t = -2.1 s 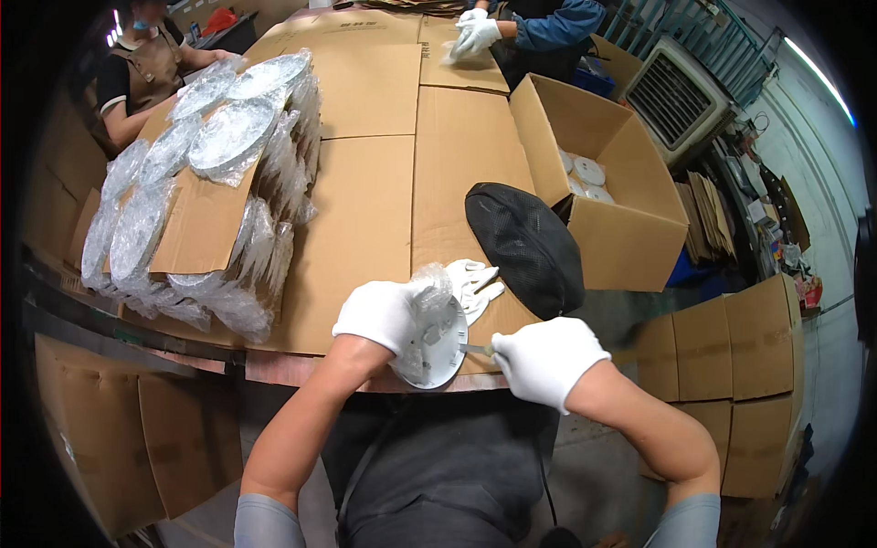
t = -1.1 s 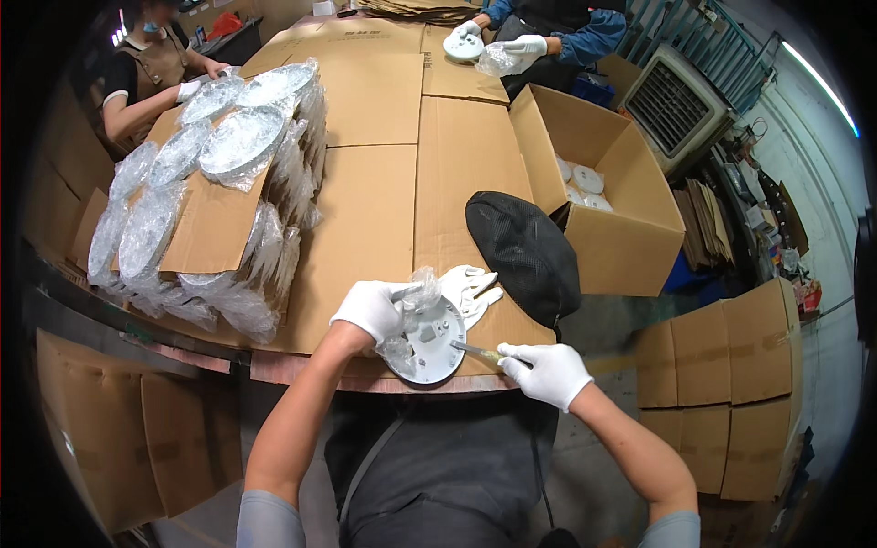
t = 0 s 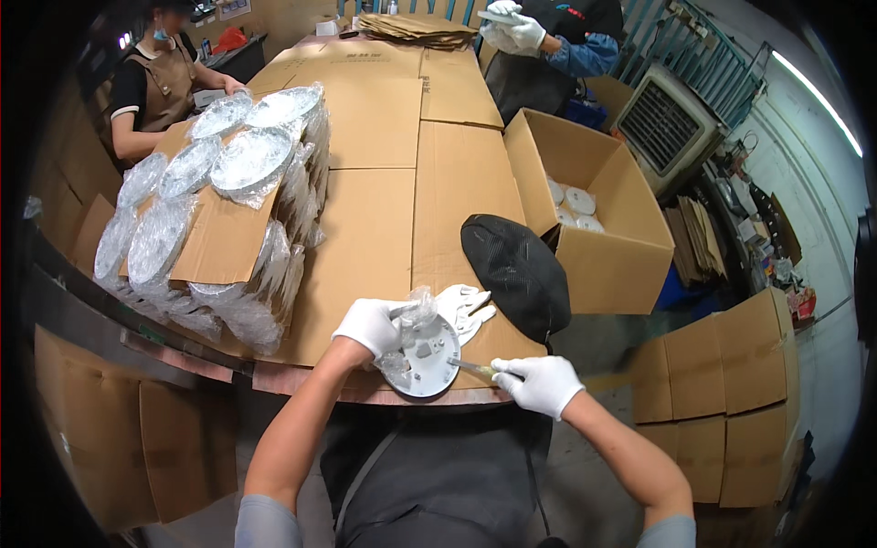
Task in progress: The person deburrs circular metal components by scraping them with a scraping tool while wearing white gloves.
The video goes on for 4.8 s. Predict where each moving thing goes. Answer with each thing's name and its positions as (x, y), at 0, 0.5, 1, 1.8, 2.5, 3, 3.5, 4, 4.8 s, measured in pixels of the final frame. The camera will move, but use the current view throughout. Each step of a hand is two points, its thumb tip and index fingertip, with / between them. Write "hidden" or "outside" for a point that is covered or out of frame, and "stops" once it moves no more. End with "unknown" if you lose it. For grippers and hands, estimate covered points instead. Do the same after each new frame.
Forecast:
scraping tool with yellowish handle: (482, 370) (490, 370) (486, 374) (499, 321) (474, 336) (480, 333) (482, 322) (482, 315) (522, 341)
round metal plate: (422, 356) (424, 355) (422, 355) (435, 329) (460, 153) stops
clear bubble wrap bag: (414, 315) (420, 313) (412, 317) (393, 316) (427, 156) (439, 179) stops
round metal plate: (252, 159) (252, 159) (252, 159) (252, 159) (252, 159) (252, 159) (252, 159) (276, 196) (426, 375)
clear bubble wrap bag: (252, 164) (252, 164) (252, 164) (252, 164) (252, 164) (252, 164) (252, 164) (281, 195) (423, 372)
left hand: (404, 320)/(417, 307) (404, 329)/(417, 315) (400, 322)/(413, 306) (395, 310)/(399, 289) (453, 154)/(426, 137) (440, 182)/(417, 174) (259, 243)/(256, 223) (292, 242)/(274, 230) (400, 402)/(394, 371)
right hand: (498, 377)/(497, 367) (500, 374)/(502, 368) (500, 376)/(497, 370) (499, 342)/(513, 313) (478, 356)/(486, 329) (483, 352)/(490, 327) (486, 344)/(495, 318) (486, 336)/(495, 313) (480, 359)/(474, 357)

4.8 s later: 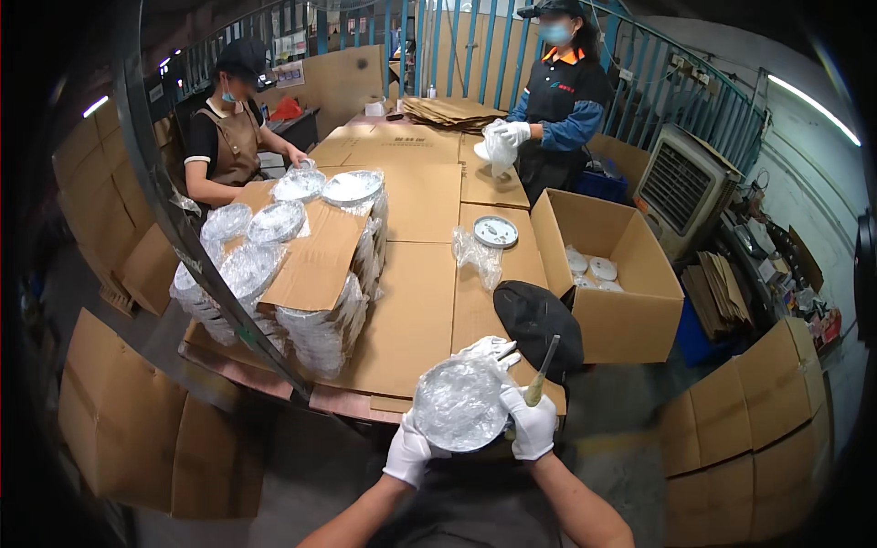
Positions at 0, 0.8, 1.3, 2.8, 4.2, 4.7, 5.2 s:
scraping tool with yellowish handle: (540, 378) (572, 392) (529, 390) (522, 418) (505, 422) (518, 416) (507, 419)
round metal plate: (462, 404) (460, 416) (478, 413) (476, 391) (468, 391) (476, 388) (466, 388)
clear bubble wrap bag: (459, 401) (453, 413) (460, 416) stops
left hand: (438, 425)/(435, 403) (423, 401)/(431, 401) (422, 398)/(425, 403) (447, 392)/(461, 359) (435, 384)/(445, 360) (451, 389)/(455, 360) (430, 388)/(438, 363)
right hand: (506, 392)/(501, 392) (537, 403)/(532, 397) (510, 406)/(517, 415) (533, 427)/(531, 410) (518, 438)/(516, 420) (524, 425)/(523, 414) (522, 435)/(519, 419)

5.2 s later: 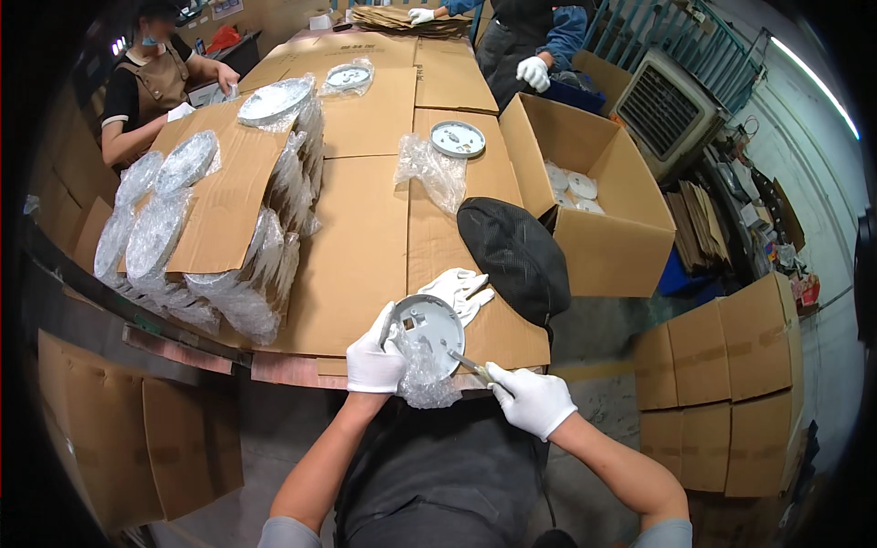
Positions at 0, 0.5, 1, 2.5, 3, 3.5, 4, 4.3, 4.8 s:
scraping tool with yellowish handle: (478, 370) (490, 377) (491, 376) (483, 365) (489, 365) (481, 368) (500, 375) (489, 367) (492, 371)
round metal plate: (426, 336) (426, 355) (427, 349) (427, 338) (433, 337) (427, 331) (428, 358) stops
clear bubble wrap bag: (425, 374) (398, 376) (416, 368) (407, 347) (414, 347) (415, 335) (411, 358) (415, 356) (414, 348)
left hand: (384, 339)/(389, 306) (402, 324)/(413, 305) (388, 355)/(379, 321) (392, 313)/(405, 294) (402, 313)/(420, 290) (387, 319)/(381, 292) (392, 328)/(401, 302) (409, 321)/(418, 304) (404, 314)/(413, 308)
right hand: (498, 389)/(492, 369) (506, 390)/(501, 369) (507, 395)/(505, 373) (499, 378)/(496, 362) (501, 371)/(505, 365) (495, 380)/(494, 367) (513, 388)/(512, 371) (507, 376)/(506, 365) (509, 384)/(506, 371)

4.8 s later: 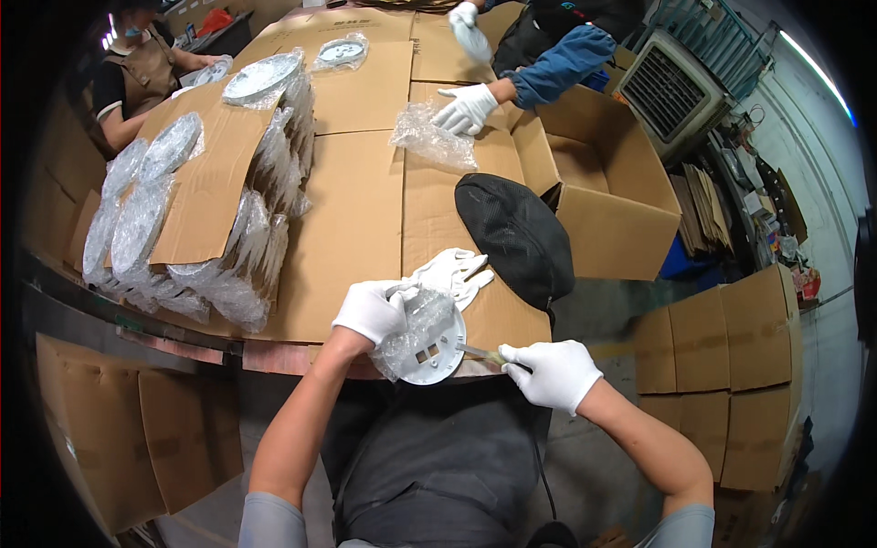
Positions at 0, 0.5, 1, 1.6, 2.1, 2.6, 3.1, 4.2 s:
scraping tool with yellowish handle: (492, 356) (487, 354) (486, 354) (480, 364) (480, 372) (492, 355) (489, 352) (497, 356)
clear bubble wrap bag: (411, 332) (411, 324) (417, 325) (390, 319) (416, 345) (410, 336) stops
left hand: (400, 296)/(409, 289) (400, 290)/(409, 284) (408, 292)/(418, 285) (360, 288)/(363, 280) (395, 341)/(370, 307) (397, 296)/(407, 285) (410, 294)/(421, 285) (403, 296)/(412, 286)
right hand: (510, 370)/(507, 355) (505, 365)/(502, 349) (501, 364)/(500, 354) (494, 379)/(497, 364) (490, 386)/(495, 368) (504, 365)/(505, 350) (507, 354)/(511, 354) (514, 367)/(513, 354)

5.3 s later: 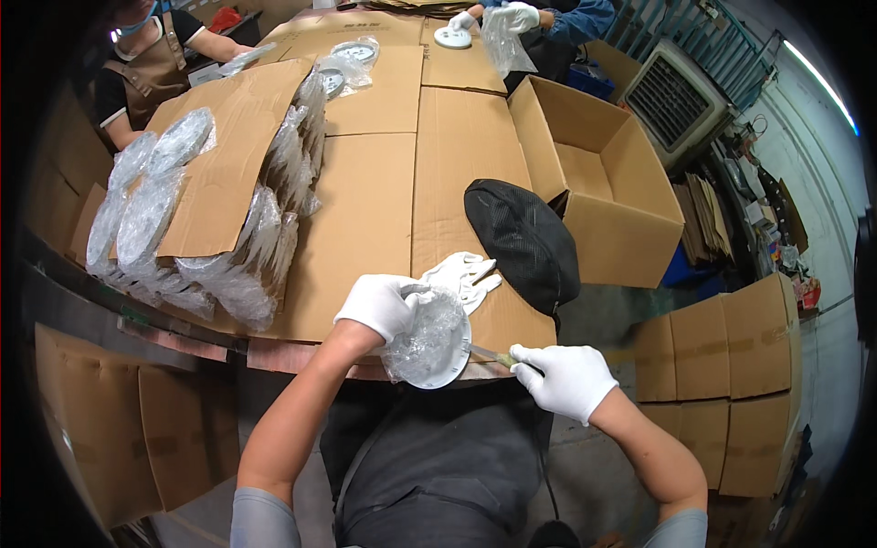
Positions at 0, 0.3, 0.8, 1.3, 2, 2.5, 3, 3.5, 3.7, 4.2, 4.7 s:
scraping tool with yellowish handle: (502, 359) (493, 359) (494, 355) (488, 357) (489, 372) (492, 351) (489, 346) (482, 346) (477, 345) (503, 303) (505, 298)
round metal plate: (430, 340) (434, 340) (438, 338) (427, 334) (423, 333) (425, 338) (422, 337) (417, 331) (415, 329) (464, 291) (455, 160)
clear bubble wrap bag: (423, 337) (428, 339) (432, 337) (416, 331) (421, 345) (414, 340) (407, 338) (404, 332) (403, 330) (453, 289) (447, 164)
left hand: (415, 297)/(420, 289) (423, 299)/(429, 290) (427, 296)/(433, 289) (404, 283)/(406, 282) (392, 333)/(375, 299) (391, 313)/(404, 291) (381, 309)/(398, 289) (384, 303)/(395, 284) (382, 303)/(392, 283) (452, 301)/(485, 285) (443, 150)/(427, 133)
right hand: (519, 371)/(519, 356) (512, 364)/(519, 365) (510, 361)/(518, 362) (511, 365)/(509, 359) (506, 386)/(506, 370) (508, 357)/(511, 353) (506, 350)/(508, 350) (498, 351)/(495, 340) (493, 354)/(492, 342) (512, 314)/(513, 301) (508, 310)/(513, 295)

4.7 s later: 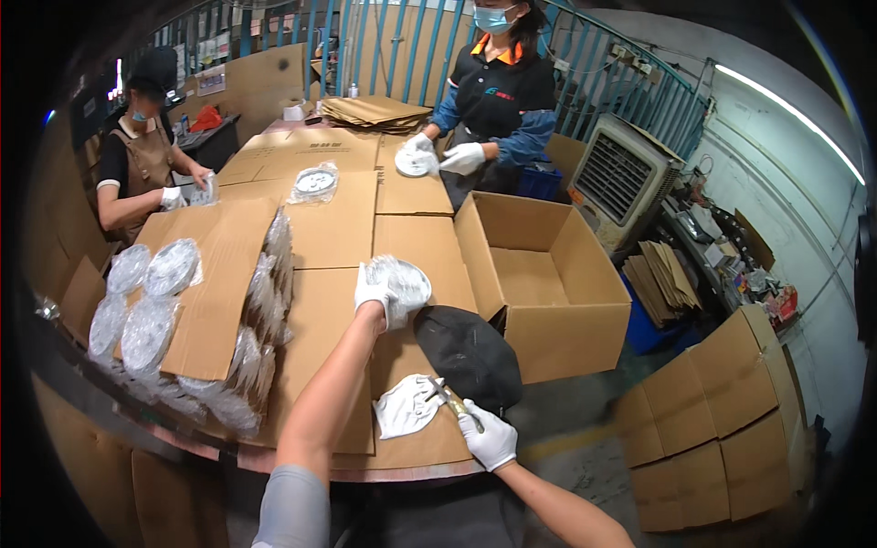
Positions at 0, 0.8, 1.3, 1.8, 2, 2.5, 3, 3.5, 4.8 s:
scraping tool with yellowish handle: (458, 407) (459, 404) (439, 386) (454, 280) (449, 255) (433, 270) (409, 303) (454, 220) (462, 442)
round metal plate: (403, 288) (413, 252) (413, 252) (413, 252) (419, 252) (403, 245) (367, 313) (419, 211) (405, 259)
clear bubble wrap bag: (397, 290) (405, 302) (400, 365) (363, 326) (382, 329) (379, 327) (375, 349) (413, 241) (407, 270)
left hand: (392, 280)/(379, 263) (391, 280)/(394, 282) (357, 335)/(368, 339) (338, 319)/(341, 311) (356, 319)/(344, 299) (356, 325)/(348, 307) (356, 325)/(347, 311) (347, 328)/(324, 306) (210, 314)/(189, 305)
right hand: (461, 416)/(465, 403) (463, 415)/(467, 402) (416, 395)/(432, 366) (430, 305)/(437, 310) (428, 266)/(434, 272) (416, 265)/(415, 266) (388, 312)/(385, 311) (429, 227)/(436, 221) (449, 461)/(443, 448)

